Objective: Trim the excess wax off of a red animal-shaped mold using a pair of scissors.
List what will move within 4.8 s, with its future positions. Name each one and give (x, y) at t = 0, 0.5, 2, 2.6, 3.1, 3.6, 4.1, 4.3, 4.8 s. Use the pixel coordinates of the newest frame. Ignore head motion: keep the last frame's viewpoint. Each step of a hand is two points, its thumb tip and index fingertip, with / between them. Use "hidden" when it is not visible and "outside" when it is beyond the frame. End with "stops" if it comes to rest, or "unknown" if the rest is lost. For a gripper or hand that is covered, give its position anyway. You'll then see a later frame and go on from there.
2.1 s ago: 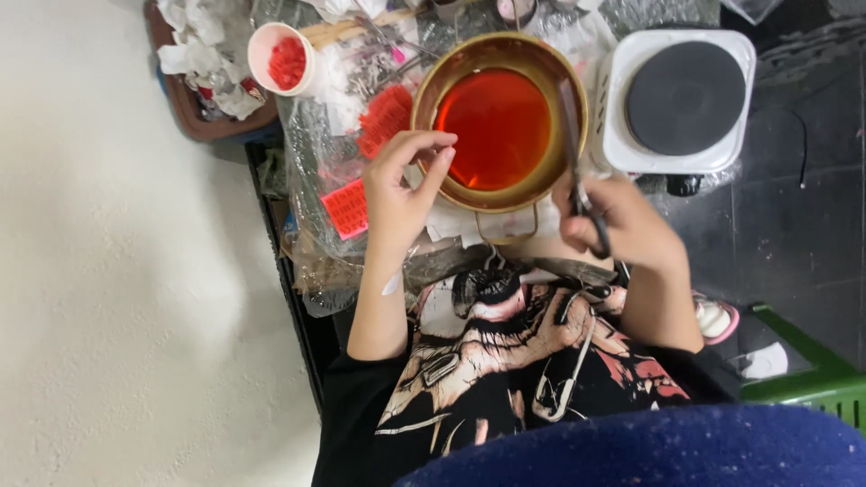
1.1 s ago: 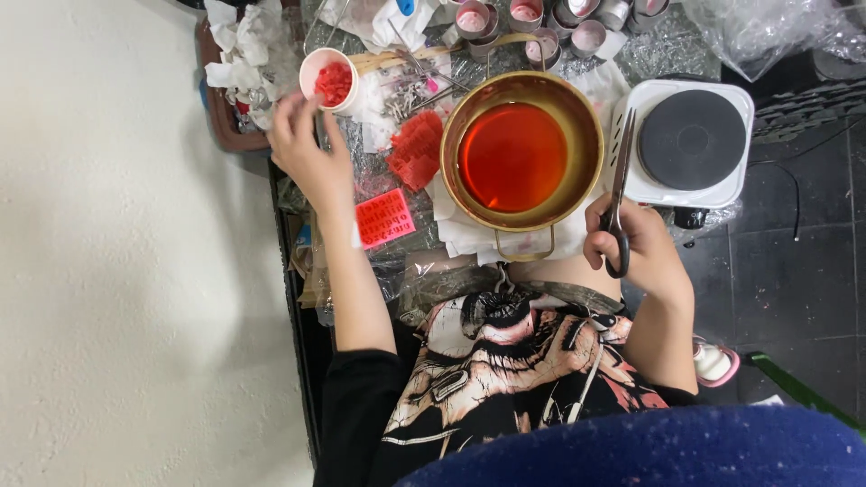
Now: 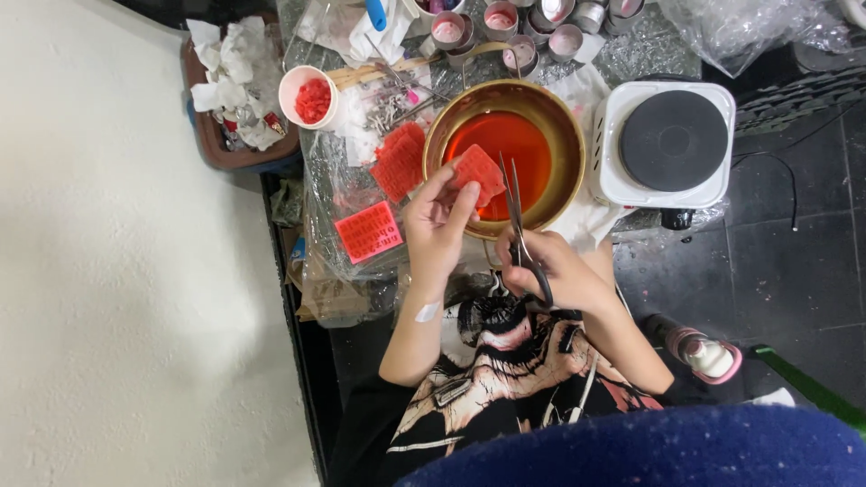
black-handled scissors: (520, 241) (518, 246) (522, 260) (523, 264) (533, 278) (537, 280) (526, 262) (533, 270) (532, 272)
red molded wax sheet: (476, 174) (475, 180) (473, 192) (472, 196) (480, 203) (486, 206) (490, 185) (492, 190) (495, 195)
left hand: (472, 191)/(465, 164) (471, 189)/(461, 169) (476, 204)/(467, 182) (477, 208)/(473, 185) (481, 209)/(481, 195) (501, 221)/(500, 209) (467, 208)/(446, 184) (462, 207)/(462, 191) (472, 213)/(475, 200)
right hand: (504, 271)/(509, 263) (504, 287)/(512, 275) (520, 308)/(521, 289) (522, 315)/(528, 292) (539, 324)/(544, 306) (542, 327)/(551, 307) (524, 308)/(534, 289) (531, 312)/(545, 298) (539, 318)/(544, 302)

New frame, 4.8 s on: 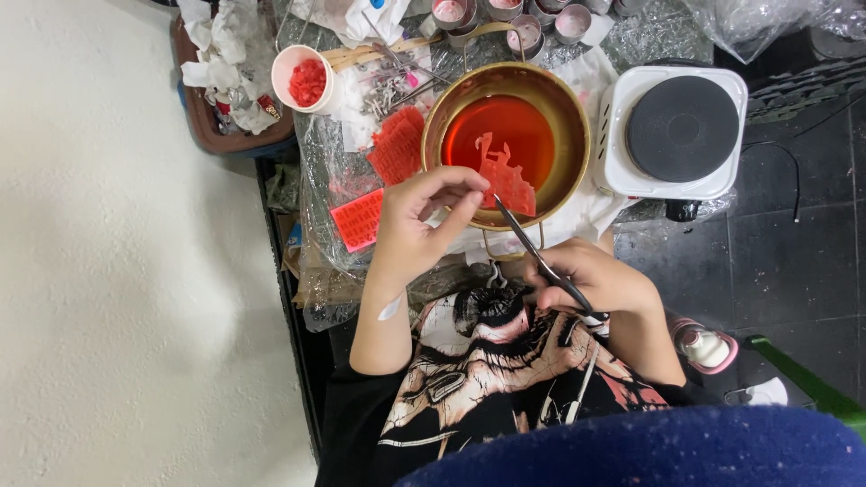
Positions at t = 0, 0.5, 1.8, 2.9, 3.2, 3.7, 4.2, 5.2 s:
black-handled scissors: (537, 257) (543, 260) (561, 150) (541, 166) (561, 155) (504, 221) (506, 228) (521, 223)
red molded wax sheet: (505, 181) (513, 197) (505, 166) (489, 180) (479, 166) (467, 148) (478, 151) (487, 164)
left hand: (476, 196)/(480, 182) (482, 219)/(489, 193) (332, 109)/(322, 94) (457, 172)/(462, 129) (470, 186)/(457, 167) (469, 162)/(455, 140) (481, 167)/(464, 154) (481, 170)/(480, 149)
right hand: (544, 307)/(548, 288) (555, 311)/(561, 288) (525, 178)/(527, 175) (515, 190)/(514, 187) (528, 182)/(523, 179) (488, 261)/(496, 246) (488, 269)/(494, 242) (513, 272)/(516, 255)

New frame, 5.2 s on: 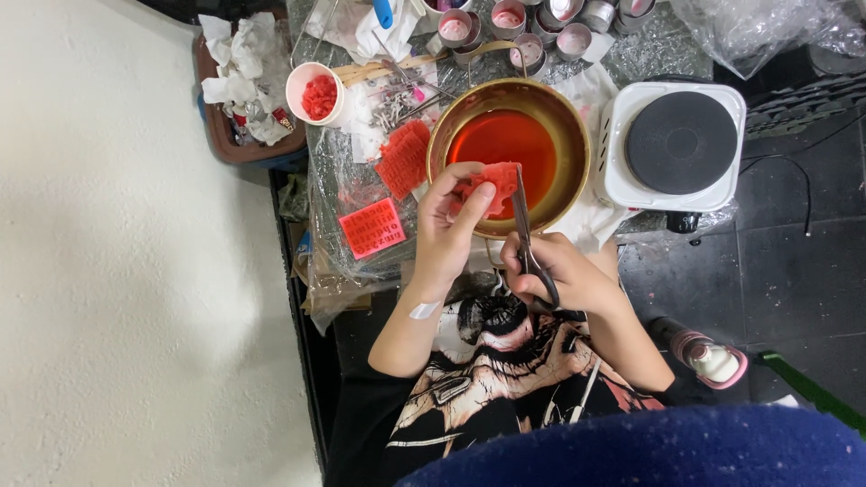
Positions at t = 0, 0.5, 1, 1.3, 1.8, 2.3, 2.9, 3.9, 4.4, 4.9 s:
black-handled scissors: (525, 241) (523, 248) (537, 261) (542, 272) (545, 262) (543, 265) (549, 284) (546, 262) (545, 267) (542, 271)
red molded wax sheet: (492, 185) (486, 186) (488, 191) (484, 197) (495, 181) (490, 192) (489, 222) (508, 190) (507, 201) (508, 208)
left hand: (487, 190)/(486, 171) (480, 186)/(482, 172) (483, 192)/(485, 178) (487, 201)/(490, 191) (493, 187)/(475, 105) (485, 209)/(476, 170) (481, 241)/(503, 207) (488, 220)/(487, 178) (487, 222)/(488, 191) (480, 224)/(486, 199)
right hand: (517, 287)/(520, 272) (508, 294)/(516, 275) (533, 312)/(540, 289) (542, 316)/(546, 297) (543, 309)/(545, 290) (545, 310)/(549, 292) (561, 331)/(576, 309) (564, 304)/(563, 299) (564, 311)/(571, 301) (566, 312)/(570, 307)

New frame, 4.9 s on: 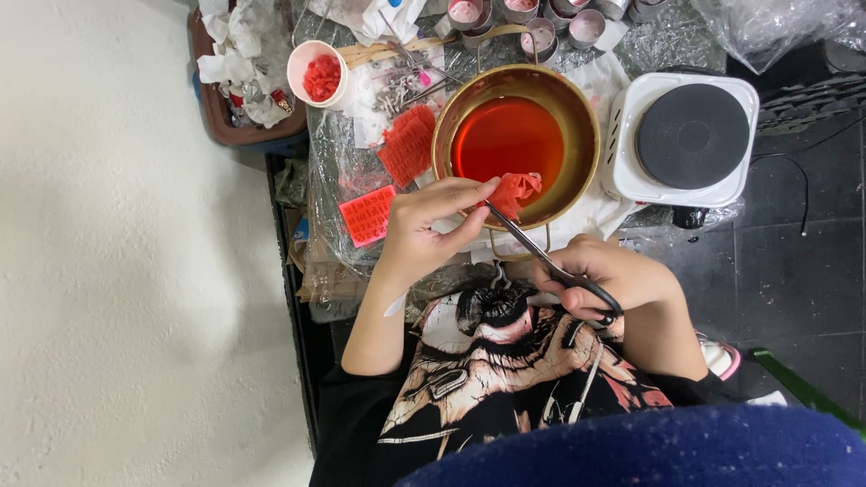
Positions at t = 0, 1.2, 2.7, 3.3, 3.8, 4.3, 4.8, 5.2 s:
black-handled scissors: (547, 260) (585, 157) (558, 187) (523, 222) (524, 223) (534, 237) (534, 243) (550, 255)
red molded wax sheet: (514, 193) (533, 170) (492, 182) (505, 188) (499, 190) (485, 180) (476, 180) (479, 185)
left hand: (485, 210)/(493, 184) (469, 164)/(470, 146) (486, 185)/(486, 167) (498, 182)/(497, 165) (493, 180)/(498, 168) (483, 166)/(481, 154) (478, 163)/(474, 155) (496, 179)/(496, 168)
right hand: (572, 303)/(573, 297) (540, 185)/(547, 174) (558, 222)/(531, 207) (506, 262)/(512, 247) (507, 266)/(518, 249) (517, 283)/(532, 263) (523, 286)/(539, 269) (549, 300)/(563, 287)

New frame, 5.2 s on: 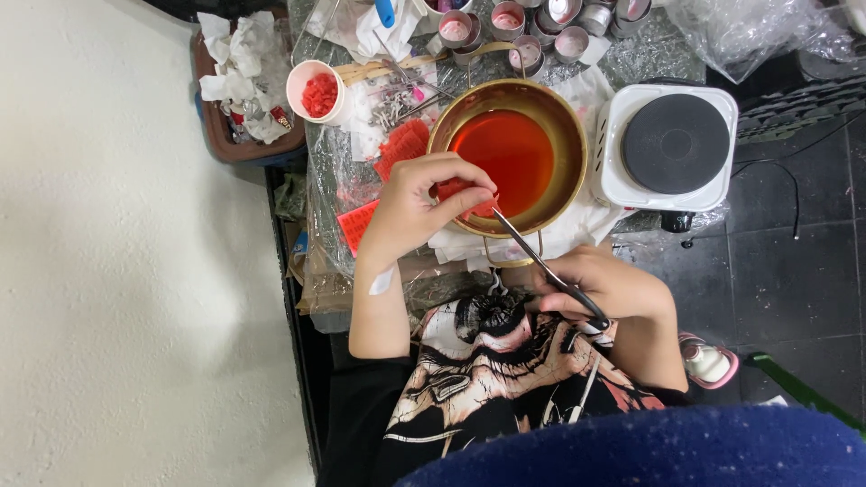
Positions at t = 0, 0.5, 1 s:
red molded wax sheet: (468, 199) (474, 223) (476, 205)
left hand: (484, 193)/(485, 182) (488, 216)/(493, 207) (503, 230)/(526, 189)
right hand: (542, 308)/(555, 296) (555, 321)/(565, 304) (561, 325)/(568, 306)

